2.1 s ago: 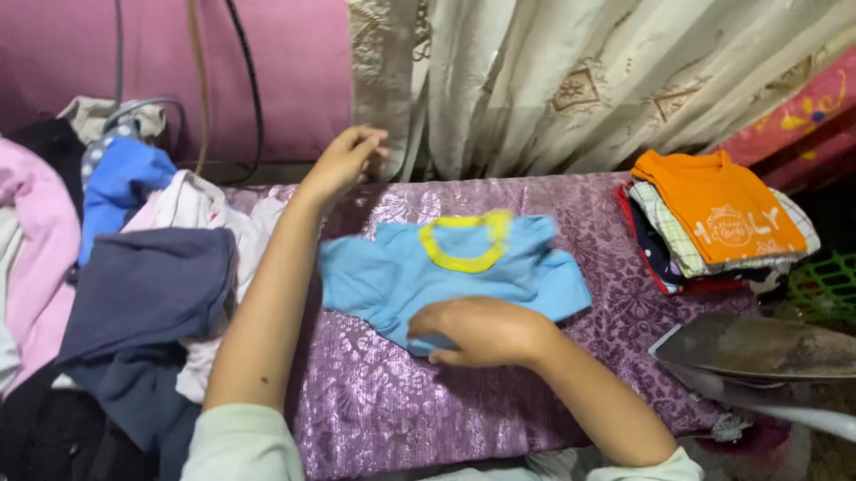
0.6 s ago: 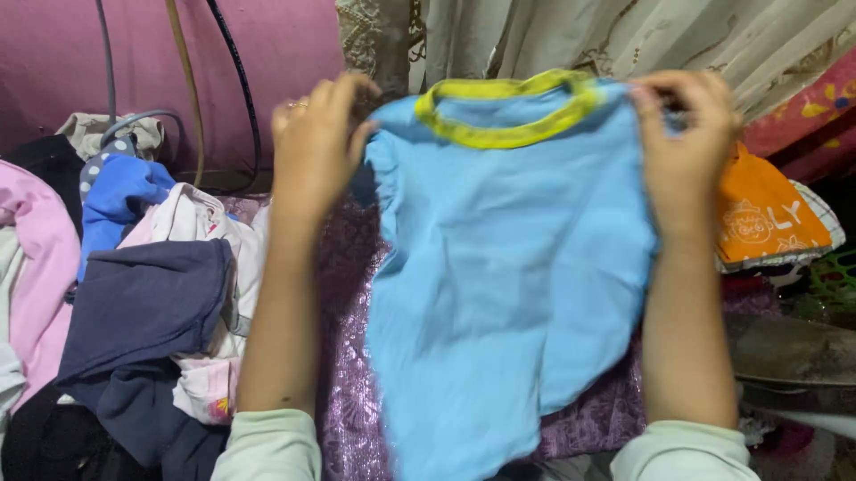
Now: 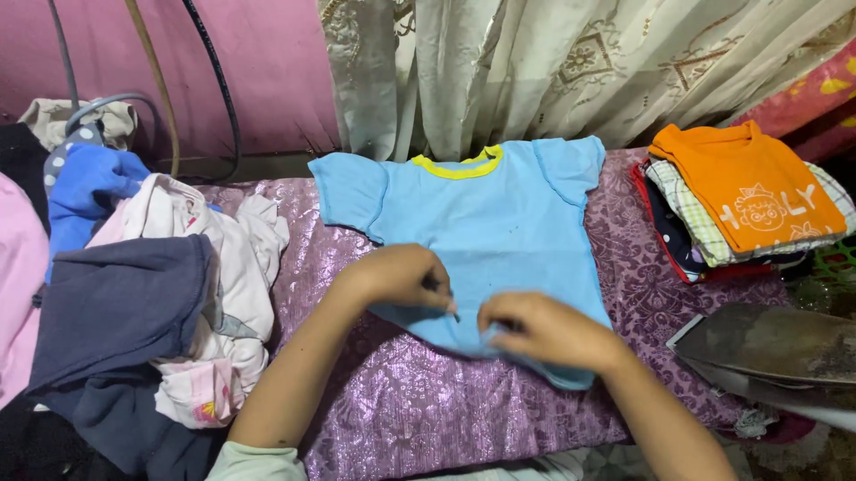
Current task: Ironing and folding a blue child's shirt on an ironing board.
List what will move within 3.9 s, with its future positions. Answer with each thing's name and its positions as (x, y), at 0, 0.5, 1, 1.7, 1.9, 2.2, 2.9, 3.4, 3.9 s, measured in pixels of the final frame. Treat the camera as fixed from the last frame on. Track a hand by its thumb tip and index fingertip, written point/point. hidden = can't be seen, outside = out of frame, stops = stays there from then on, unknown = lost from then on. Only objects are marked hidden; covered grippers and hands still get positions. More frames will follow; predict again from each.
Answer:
light blue child's shirt with yellow collar: (481, 247) (471, 230) (479, 236) (526, 264) (523, 271) (488, 264) (484, 223) (499, 238) (568, 265)
left hand: (445, 320)/(439, 307) (472, 288)/(466, 286) (435, 208)/(435, 196) (542, 370)/(552, 360) (519, 397)/(539, 368) (440, 232)/(448, 211) (383, 193)/(407, 198) (522, 314)/(554, 286) (538, 372)/(578, 351)
right hand: (493, 364)/(485, 345) (498, 259)/(493, 247) (472, 367)/(464, 336) (483, 300)/(480, 276) (482, 304)/(477, 279) (476, 311)/(468, 283) (644, 206)/(646, 179) (480, 292)/(472, 264) (493, 286)/(483, 261)

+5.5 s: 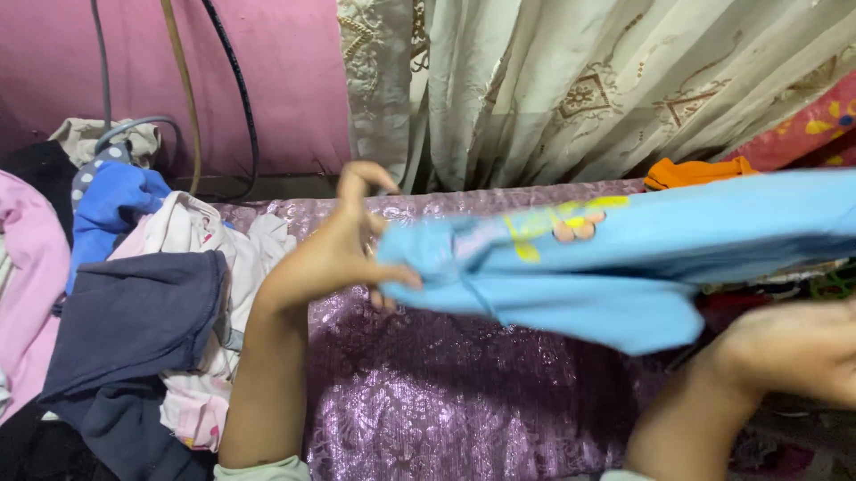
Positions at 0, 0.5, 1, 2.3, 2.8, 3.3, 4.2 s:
light blue child's shirt with yellow collar: (588, 261) (481, 269) (478, 267) (472, 279) (467, 290) (468, 277) (527, 261)
left hand: (410, 268)/(384, 201) (414, 252)/(413, 230) (380, 243)/(391, 220) (339, 310)/(378, 287) (417, 216)/(398, 208) (392, 213)/(376, 190) (395, 387)/(440, 345)

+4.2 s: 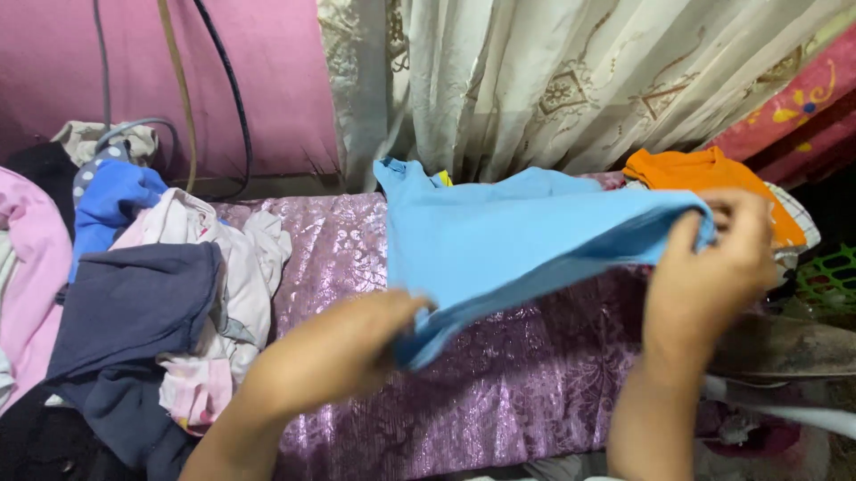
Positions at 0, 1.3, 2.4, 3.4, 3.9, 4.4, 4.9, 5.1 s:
light blue child's shirt with yellow collar: (508, 243) (447, 225) (433, 280) (437, 293) (452, 328) (441, 332) (444, 323) (447, 315)
left hand: (385, 365)/(427, 324) (292, 249)/(281, 225) (356, 350)/(321, 324) (309, 406)/(301, 368) (320, 423)/(322, 409) (343, 232)/(332, 234) (326, 218)/(320, 212) (326, 216)/(321, 212)
right hand: (681, 223)/(694, 217) (785, 275)/(807, 273) (549, 326)/(569, 310) (591, 363)/(591, 352) (599, 404)/(606, 393) (528, 207)/(563, 198) (547, 195)/(563, 187) (549, 185)/(558, 181)

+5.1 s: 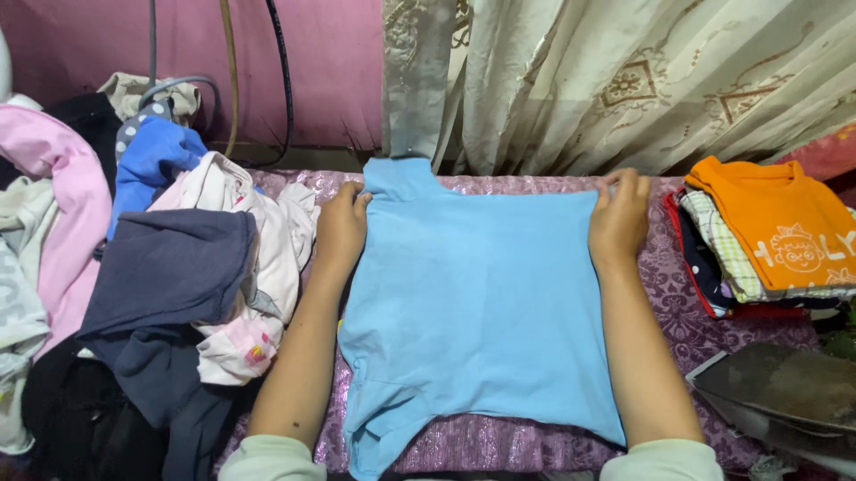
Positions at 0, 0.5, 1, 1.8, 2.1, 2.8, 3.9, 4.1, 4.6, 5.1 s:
light blue child's shirt with yellow collar: (479, 307) (482, 308) (482, 307) (474, 304) (474, 307) (497, 290) (496, 296) (496, 291) (499, 321) (493, 325)
left hand: (366, 192)/(361, 187) (392, 240)/(391, 261) (420, 253)/(392, 221) (338, 222)/(320, 193) (391, 179)/(368, 182) (385, 213)/(362, 188) (381, 362)/(330, 315) (390, 407)/(348, 321) (387, 455)/(389, 404) (413, 212)/(386, 199)
right hand: (603, 183)/(615, 180) (499, 193)/(511, 172) (497, 194)/(506, 177) (499, 197)/(508, 180) (540, 189)/(557, 177) (638, 199)/(634, 188) (621, 344)/(647, 330) (618, 407)/(654, 378) (649, 449)/(647, 436) (606, 220)/(628, 212)

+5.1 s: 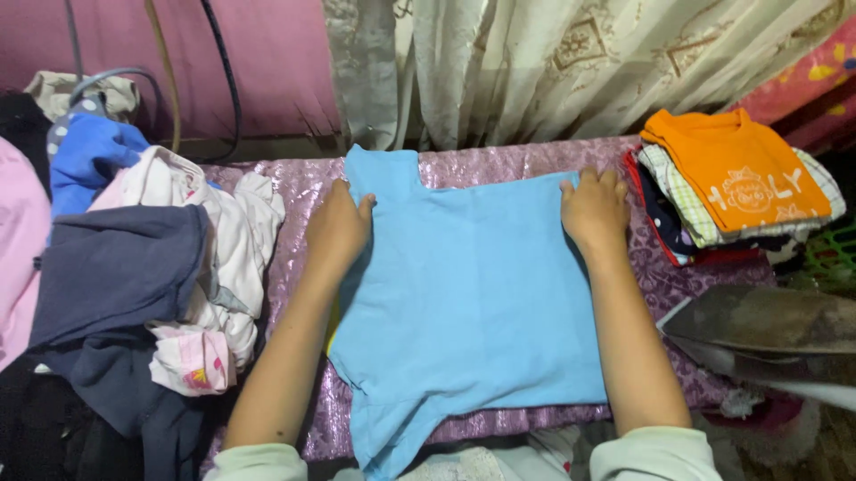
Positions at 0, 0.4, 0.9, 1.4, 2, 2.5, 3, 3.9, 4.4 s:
light blue child's shirt with yellow collar: (465, 301) (468, 295) (462, 263) (463, 255) (460, 277) (469, 276) (469, 272) (459, 277) (457, 270)
metal clothes iron: (765, 341) (765, 341) (765, 341) (765, 341) (765, 341) (765, 341) (767, 325) (461, 245) (472, 235)
left hand: (373, 196)/(345, 186) (356, 175)/(343, 171) (350, 158)/(339, 137) (415, 375)/(430, 310) (378, 405)/(392, 387) (419, 192)/(420, 164) (416, 169)/(407, 148) (343, 184)/(323, 198) (344, 187)/(325, 198)
right hand: (566, 186)/(587, 176) (580, 166)/(594, 162) (563, 144)/(575, 135) (498, 359)/(492, 319) (615, 377)/(608, 353) (750, 409)/(775, 401) (830, 378)/(842, 385) (479, 239)/(478, 222) (484, 231)/(490, 213)

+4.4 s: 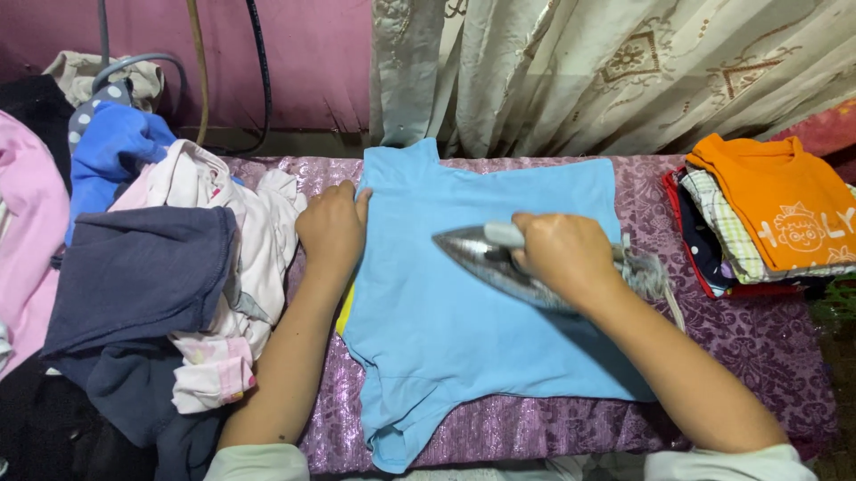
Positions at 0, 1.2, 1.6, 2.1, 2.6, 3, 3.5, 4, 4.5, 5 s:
metal clothes iron: (519, 262) (529, 215) (536, 209) (544, 204) (575, 204) (598, 203) (615, 204) (599, 233) (481, 229) (502, 238)
left hand: (371, 191)/(349, 201) (423, 218)/(423, 181) (428, 223)/(426, 177) (428, 222)/(425, 177) (428, 223)/(425, 177) (429, 224)/(427, 179) (430, 225)/(427, 179) (373, 193)/(358, 174) (373, 189)/(348, 197) (370, 189)/(348, 190)
right hand: (518, 249)/(526, 231) (528, 194)/(542, 179) (541, 183)/(557, 175) (559, 177)/(572, 170) (593, 179)/(606, 171) (611, 178)/(630, 171) (629, 172)/(647, 170) (614, 199)/(625, 192) (484, 216)/(492, 198) (513, 209)/(525, 199)

